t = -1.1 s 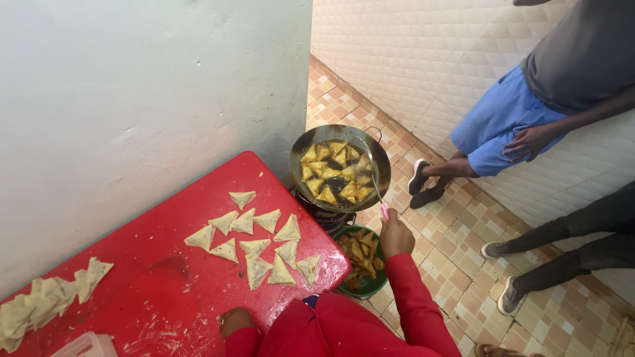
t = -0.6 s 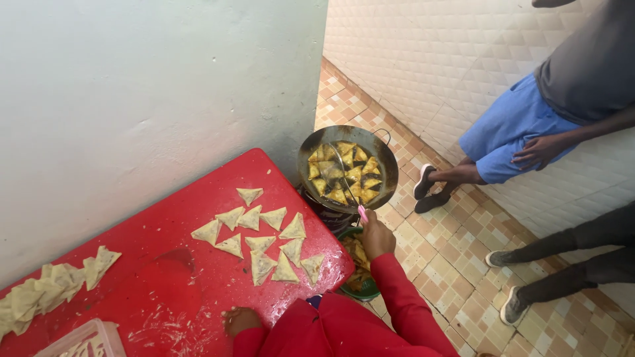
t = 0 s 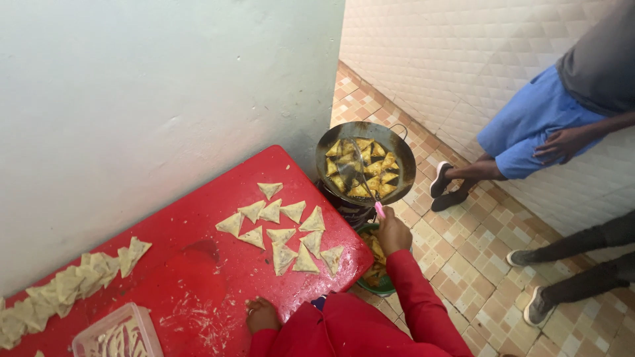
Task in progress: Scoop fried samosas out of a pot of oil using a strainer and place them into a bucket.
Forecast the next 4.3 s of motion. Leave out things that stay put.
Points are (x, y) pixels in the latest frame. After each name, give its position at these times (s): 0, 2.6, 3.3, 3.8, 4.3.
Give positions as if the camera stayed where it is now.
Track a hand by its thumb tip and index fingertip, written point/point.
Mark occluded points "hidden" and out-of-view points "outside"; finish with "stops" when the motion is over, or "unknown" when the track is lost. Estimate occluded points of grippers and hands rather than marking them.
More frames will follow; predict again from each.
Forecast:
metal strainer with pink handle: (364, 178) (392, 172) (378, 173) (381, 175) (358, 184)
right hand: (383, 219)/(384, 208) (398, 224)/(405, 215) (386, 231)/(391, 229) (388, 232)/(392, 229) (371, 233)/(377, 227)

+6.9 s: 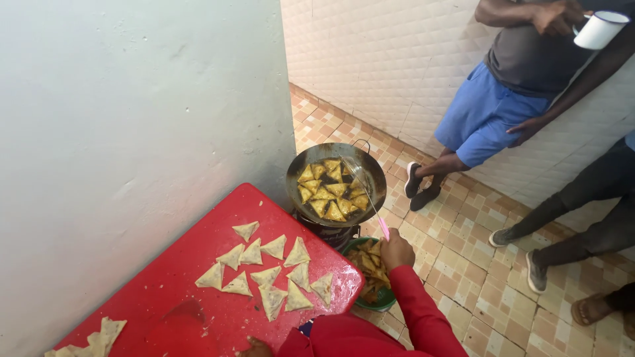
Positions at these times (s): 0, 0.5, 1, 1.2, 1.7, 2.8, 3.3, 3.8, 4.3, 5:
metal strainer with pink handle: (364, 190) (355, 180) (339, 177) (331, 184) (323, 193) (347, 202) (356, 199) (367, 199) (370, 186) (347, 182)
right hand: (383, 239)/(389, 235) (369, 218)/(374, 214) (358, 218)/(363, 208) (347, 221)/(353, 216) (348, 239)/(351, 232) (370, 253)/(376, 241) (376, 246)/(376, 240) (387, 241)/(392, 234) (383, 230)/(389, 222) (364, 225)/(369, 220)

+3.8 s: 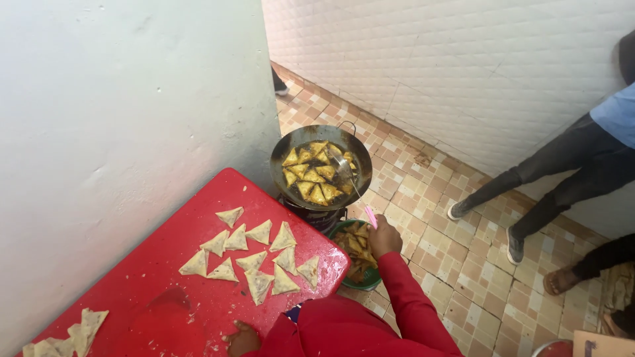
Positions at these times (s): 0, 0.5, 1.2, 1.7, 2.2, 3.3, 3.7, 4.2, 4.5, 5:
metal strainer with pink handle: (351, 181) (354, 168) (331, 165) (210, 208) (293, 175) (324, 169) (332, 154) (339, 162) (349, 164) (336, 163)
left hand: (235, 315)/(220, 338) (248, 330)/(234, 322) (249, 328)/(239, 322) unknown
right hand: (371, 222)/(376, 216) (367, 211)/(373, 204) (349, 208)/(353, 202) (261, 244)/(260, 231) (315, 214)/(320, 207) (339, 207)/(344, 199) (348, 186)/(354, 182) (356, 200)/(361, 195) (358, 205)/(364, 206) (350, 206)/(355, 202)

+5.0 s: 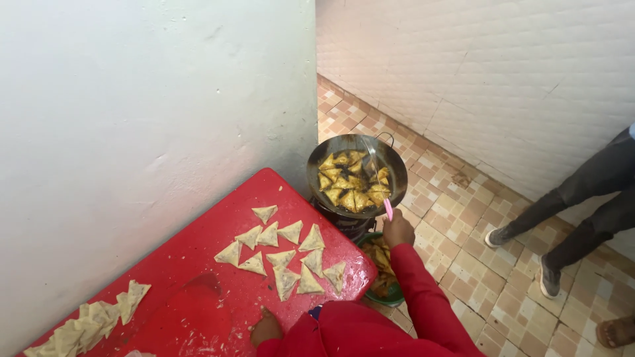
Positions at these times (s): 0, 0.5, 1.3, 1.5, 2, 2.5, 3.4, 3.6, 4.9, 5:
metal strainer with pink handle: (376, 174) (373, 168) (340, 180) (347, 178) (347, 182) (364, 185) (359, 186) (363, 185) (338, 180) (345, 176)
right hand: (386, 218)/(391, 215) (382, 195)/(386, 195) (359, 224)/(365, 218) (367, 230)/(372, 224) (366, 234)/(370, 227) (382, 233)/(387, 228) (376, 240)/(378, 233) (378, 237)/(381, 235) (357, 224)/(364, 216) (364, 219)/(370, 208)

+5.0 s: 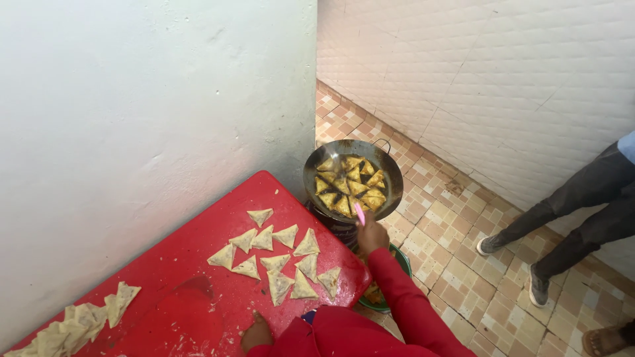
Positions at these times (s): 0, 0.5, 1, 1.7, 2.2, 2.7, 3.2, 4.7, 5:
metal strainer with pink handle: (342, 180) (365, 176) (376, 185) (353, 194) (388, 171) (396, 182) (388, 175) (385, 183) (395, 185)
right hand: (360, 223)/(365, 213) (386, 214)/(387, 200) (398, 227)/(399, 216) (385, 234)/(377, 230) (414, 210)/(411, 207) (419, 217)/(416, 218) (416, 205)/(410, 196) (413, 211)/(409, 203) (413, 213)/(413, 208)

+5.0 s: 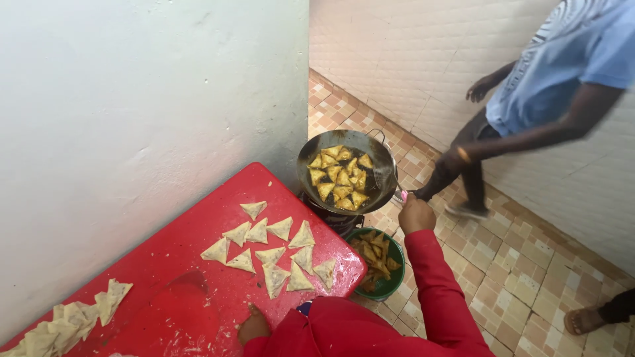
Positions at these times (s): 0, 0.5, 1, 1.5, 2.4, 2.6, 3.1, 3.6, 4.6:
metal strainer with pink handle: (390, 177) (359, 200) (346, 196) (350, 202) (354, 166) (353, 179) (365, 151) (367, 154) (361, 196)
bunch of golden fried samosas: hidden (332, 185) (331, 180) (335, 183) (341, 141) (340, 157) (351, 120) (352, 123) (348, 174)
left hand: (260, 322)/(247, 302) (260, 322)/(247, 301) (259, 320)/(244, 301) (260, 321)/(246, 300) (259, 319)/(247, 298) (260, 319)/(246, 298) (264, 321)/(248, 300) (263, 319)/(248, 299) (257, 308)/(244, 298)
right hand: (409, 205)/(408, 199) (390, 220)/(388, 222) (361, 221)/(362, 217) (369, 237)/(372, 228) (371, 224)/(378, 211) (371, 231)/(376, 221) (376, 215)/(385, 202) (381, 220)/(390, 207) (375, 241)/(383, 233)

